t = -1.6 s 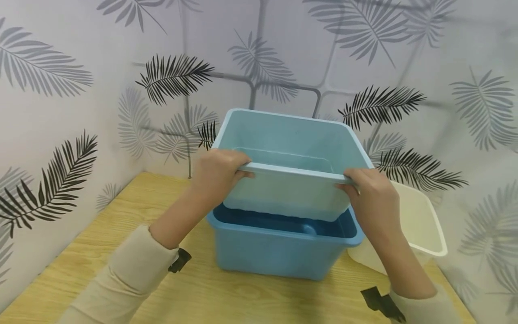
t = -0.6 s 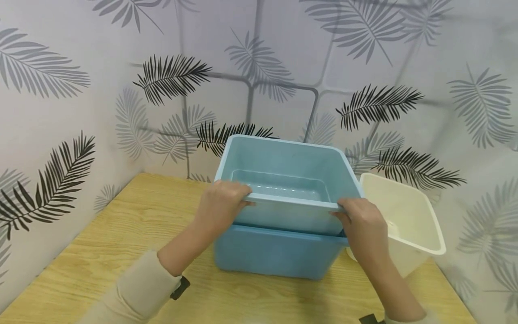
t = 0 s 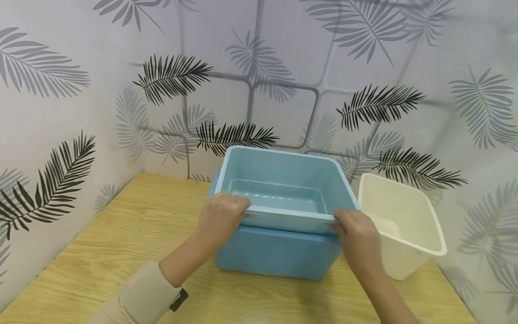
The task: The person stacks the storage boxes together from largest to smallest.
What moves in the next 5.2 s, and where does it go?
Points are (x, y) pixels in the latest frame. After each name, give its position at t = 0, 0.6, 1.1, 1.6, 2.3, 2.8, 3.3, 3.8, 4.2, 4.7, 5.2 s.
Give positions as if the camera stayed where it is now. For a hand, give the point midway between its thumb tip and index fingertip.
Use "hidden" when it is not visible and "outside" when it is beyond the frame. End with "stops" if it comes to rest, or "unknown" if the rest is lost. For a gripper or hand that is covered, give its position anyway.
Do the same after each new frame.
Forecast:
left hand: (253, 210) (253, 216) (253, 218) (249, 225) (252, 222) (296, 227) (347, 238) (386, 250) (379, 245) (372, 247) (370, 246)
right hand: (327, 215) (326, 221) (323, 223) (321, 226) (320, 228) (346, 225) (383, 237) (396, 241) (390, 239) (389, 242) (388, 245)

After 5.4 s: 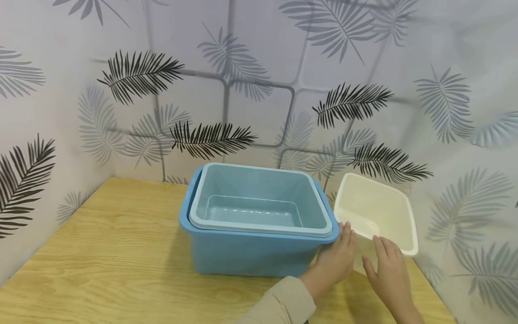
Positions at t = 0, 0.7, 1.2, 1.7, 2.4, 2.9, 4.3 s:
cream white storage box: (373, 221) (377, 224) (376, 223) (377, 223) (376, 222) (378, 225) (392, 238)
left hand: (345, 240) (355, 243) (352, 240) (343, 244) (370, 257) (357, 248) (347, 240)
right hand: (361, 241) (374, 247) (376, 249) (364, 247) (389, 244) (381, 245) (400, 257)

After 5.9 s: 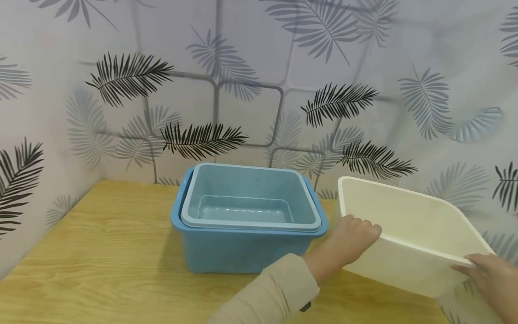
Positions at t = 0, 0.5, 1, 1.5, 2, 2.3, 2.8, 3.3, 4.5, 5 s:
cream white storage box: (409, 236) (426, 212) (415, 192) (380, 180) (351, 175) (339, 172) (323, 170) (301, 168) (263, 172) (261, 175)
left hand: (358, 228) (370, 201) (362, 183) (334, 173) (309, 170) (297, 169) (280, 169) (261, 168) (225, 173) (223, 180)

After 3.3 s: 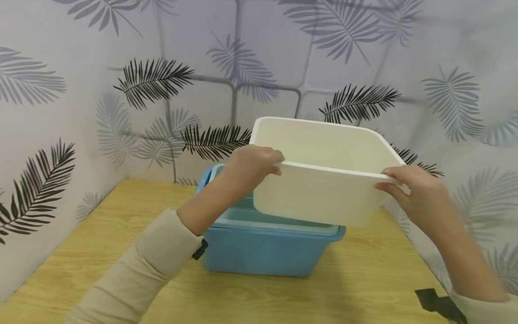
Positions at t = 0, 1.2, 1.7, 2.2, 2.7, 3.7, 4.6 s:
cream white storage box: (321, 170) (281, 173) (279, 176) (275, 182) (273, 186) (269, 191) (269, 193)
left hand: (279, 169) (244, 174) (242, 181) (239, 191) (238, 197) (236, 207) (237, 209)
right hand: (371, 181) (332, 184) (327, 190) (321, 198) (319, 205) (312, 214) (311, 216)

